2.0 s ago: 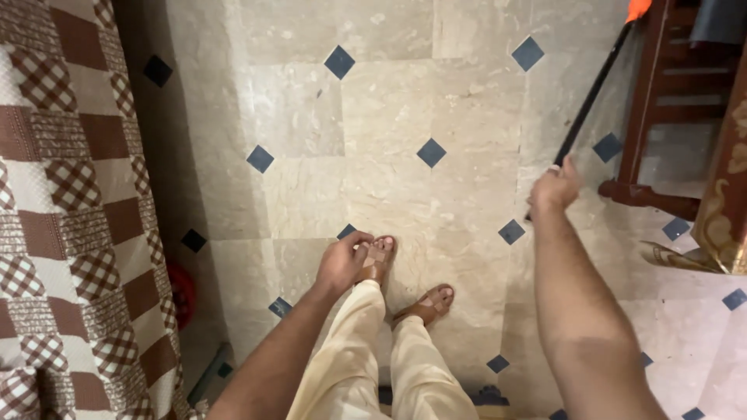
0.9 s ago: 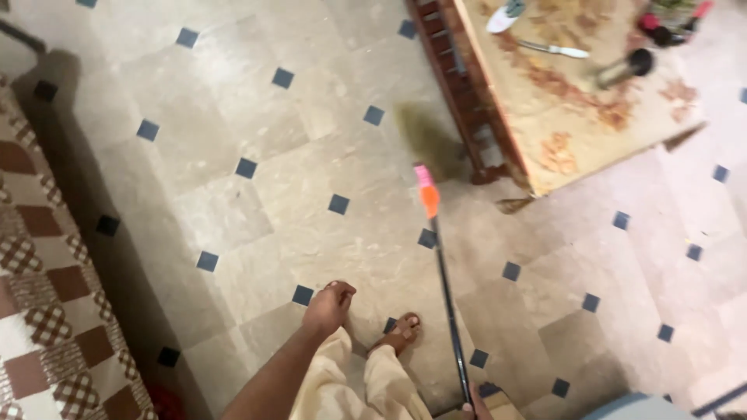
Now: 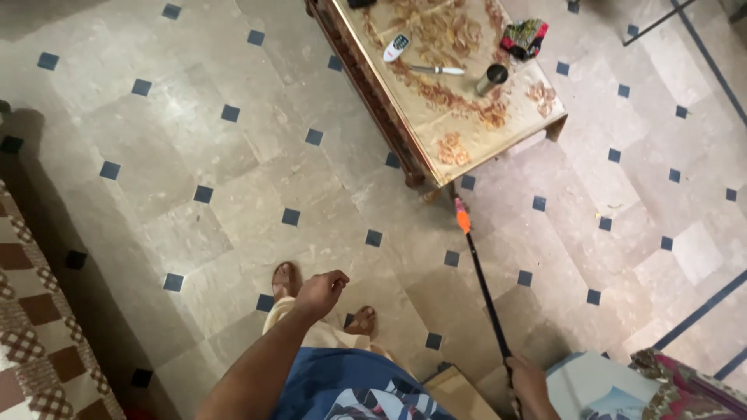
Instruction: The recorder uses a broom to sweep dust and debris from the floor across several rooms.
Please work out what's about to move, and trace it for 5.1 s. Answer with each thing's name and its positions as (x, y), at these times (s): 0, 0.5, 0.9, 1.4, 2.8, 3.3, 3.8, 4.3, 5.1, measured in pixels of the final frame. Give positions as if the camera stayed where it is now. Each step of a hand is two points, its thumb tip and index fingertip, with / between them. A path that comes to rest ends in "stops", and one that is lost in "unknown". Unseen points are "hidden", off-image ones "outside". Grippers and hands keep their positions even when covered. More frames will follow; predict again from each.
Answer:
grass broom with black handle: (479, 271) (424, 176) (395, 113) (392, 146) (413, 196) (437, 170) (455, 174) (472, 170) (492, 162)
low wooden table with floral cloth: (449, 70) (449, 70) (449, 70) (449, 70) (412, 28) (418, 15) (415, 24) (414, 29) (427, 12)
left hand: (340, 282)/(345, 279) (246, 181)/(252, 179) (254, 58)/(257, 58) (343, 41)/(344, 43) (353, 28)/(371, 38) (361, 16)/(378, 27) (359, 24)/(375, 33) (360, 23)/(375, 34) (359, 27)/(373, 41)
right hand: (508, 357)/(507, 354) (443, 182)/(433, 188) (418, 105)/(411, 108) (391, 136)/(389, 139) (392, 195)/(389, 200) (429, 172)/(420, 173) (454, 169)/(449, 174) (468, 166)/(465, 169) (480, 162)/(478, 166)

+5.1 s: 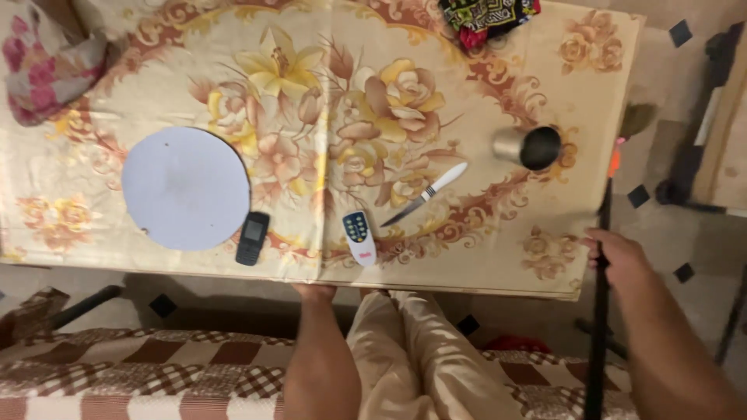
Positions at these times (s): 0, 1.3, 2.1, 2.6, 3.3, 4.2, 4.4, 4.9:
grass broom with black handle: (606, 216) outside outside outside outside outside outside outside
low wooden table with floral cloth: (321, 134) (304, 170) stops
left hand: (284, 257)/(308, 234) outside outside outside outside outside outside outside
right hand: (592, 232)/(588, 234) outside outside outside outside outside outside outside

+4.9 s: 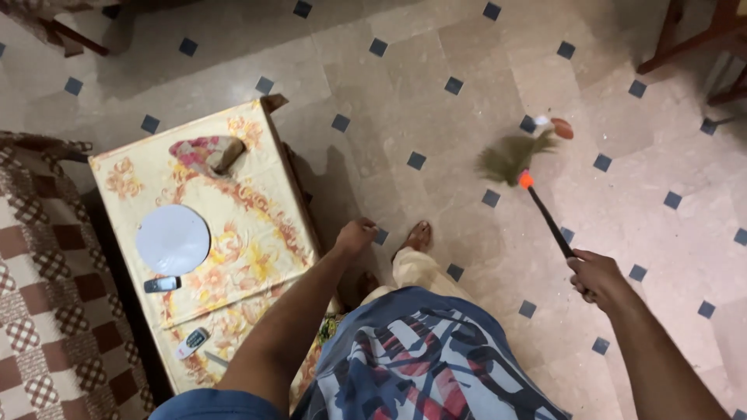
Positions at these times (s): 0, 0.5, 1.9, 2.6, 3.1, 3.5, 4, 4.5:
grass broom with black handle: (531, 189) (437, 61) outside outside outside outside outside outside
wooden chair with yellow woven seat: (694, 35) (694, 35) (694, 35) (694, 35) (694, 35) (694, 35) (694, 35) outside
left hand: (375, 231)/(372, 227) (404, 139)/(399, 137) outside outside outside outside outside outside
right hand: (571, 262)/(570, 253) (514, 133)/(507, 130) (564, 49)/(558, 55) outside outside (706, 47)/(698, 50) outside/(738, 86) outside

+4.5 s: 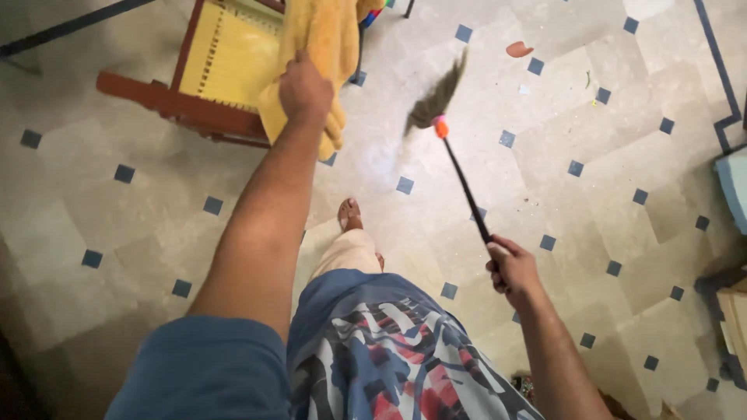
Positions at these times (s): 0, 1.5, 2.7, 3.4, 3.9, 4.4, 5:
grass broom with black handle: (449, 149) (448, 251) (278, 419) (407, 176) (150, 184) (297, 121) (290, 86)
wooden chair with yellow woven seat: (228, 64) (308, 296) outside outside stops
left hand: (329, 80)/(305, 56) outside outside (244, 322)/(247, 306) (150, 252)/(162, 240) (121, 195)/(136, 187) (149, 71)/(168, 74)
right hand: (490, 247)/(490, 237) (537, 294)/(531, 282) (348, 382)/(340, 377) (445, 222)/(444, 223) (252, 225)/(252, 221) (358, 165)/(355, 169) (326, 174)/(332, 173)

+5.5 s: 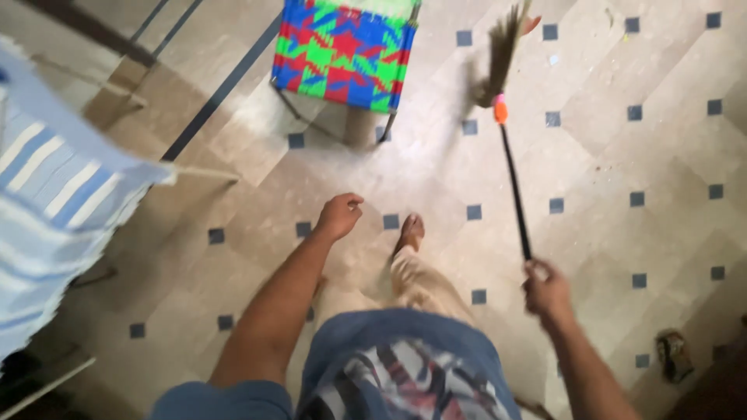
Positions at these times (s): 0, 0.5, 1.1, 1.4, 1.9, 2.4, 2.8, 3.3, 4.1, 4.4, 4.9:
grass broom with black handle: (505, 140) (470, 140) (457, 143) (410, 152) (328, 182) (299, 154) (243, 55) (202, 15) outside outside outside
multicolored woven stool: (344, 52) (341, 60) (303, 133) (290, 245) (301, 290) (288, 310) stops
left hand: (358, 208)/(360, 199) (388, 120)/(366, 119) (313, 193)/(306, 195) (277, 306)/(272, 308) (262, 350)/(252, 361) (299, 265)/(293, 254) (256, 187)/(250, 175) (199, 83)/(194, 71) outside outside outside
right hand: (523, 263)/(524, 260) (493, 238)/(494, 247) (483, 251)/(485, 259) (465, 257)/(472, 261) (447, 268)/(442, 267) (378, 197)/(377, 185) (329, 100)/(325, 101) (280, 35)/(281, 40) outside outside outside

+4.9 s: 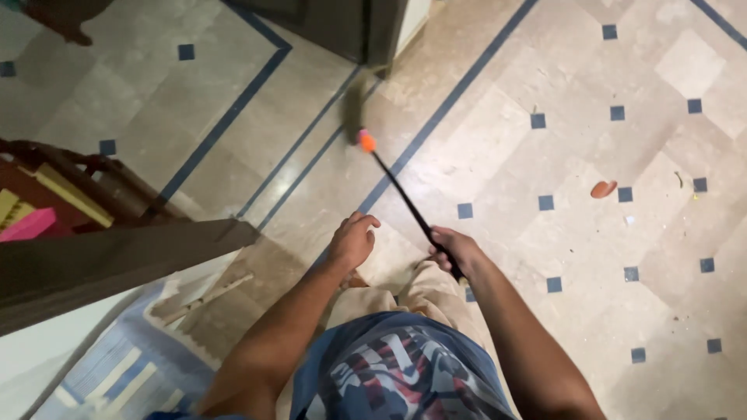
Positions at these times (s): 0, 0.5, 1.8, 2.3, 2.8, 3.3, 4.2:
grass broom with black handle: (382, 166) (586, 127) (565, 151) (679, 162) (601, 390) (664, 211) (683, 317)
left hand: (368, 234)/(375, 227) (438, 231)/(443, 225) (555, 42)/(563, 45) (585, 101)/(588, 107) (647, 181)/(647, 187) (711, 159)/(707, 170) outside
right hand: (440, 234)/(435, 228) (571, 198)/(569, 201) (596, 237)/(586, 234) (638, 264)/(633, 265) (540, 387)/(537, 382) (608, 196)/(603, 192) (632, 290)/(630, 289)

